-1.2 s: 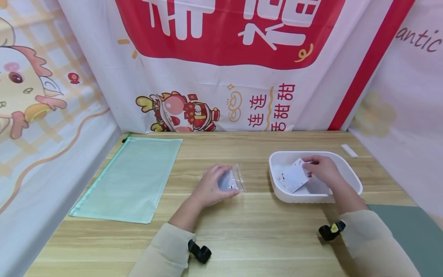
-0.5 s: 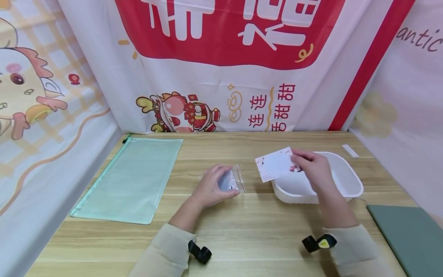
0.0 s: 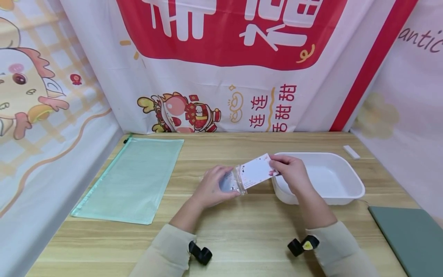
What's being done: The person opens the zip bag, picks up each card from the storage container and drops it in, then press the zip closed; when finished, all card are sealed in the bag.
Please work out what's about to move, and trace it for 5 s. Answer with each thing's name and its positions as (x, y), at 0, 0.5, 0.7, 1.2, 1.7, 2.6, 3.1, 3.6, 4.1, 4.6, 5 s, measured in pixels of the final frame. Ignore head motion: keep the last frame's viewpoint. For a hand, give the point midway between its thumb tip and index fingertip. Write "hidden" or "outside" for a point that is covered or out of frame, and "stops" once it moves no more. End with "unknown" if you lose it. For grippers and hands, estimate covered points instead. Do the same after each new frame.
small clear zip bag: (230, 182) (231, 181) (231, 180) (231, 180) (231, 181) (227, 176) (231, 186) (237, 189) stops
white card with red cartoon border: (256, 171) (247, 175) (241, 176) (238, 178) (232, 181) (225, 179) (230, 191) (237, 194) stops
left hand: (233, 180) (234, 179) (233, 179) (233, 178) (233, 178) (227, 171) (223, 167) stops
right hand: (266, 159) (255, 163) (249, 166) (248, 171) (237, 179) (236, 179) (243, 166) (245, 163) (233, 162) (224, 168) (225, 168)

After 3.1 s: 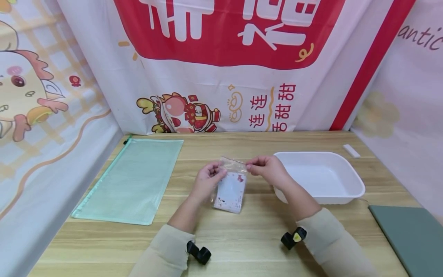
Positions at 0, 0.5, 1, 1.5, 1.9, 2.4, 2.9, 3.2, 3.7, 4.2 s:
left hand: (222, 167) (220, 167) (218, 167) (219, 167) (219, 167) (219, 167) (217, 166) (217, 166) (215, 165) (210, 167)
right hand: (242, 166) (244, 163) (233, 162) (224, 168) (225, 168) (225, 168) (235, 168) (243, 167) (241, 163) (232, 165)

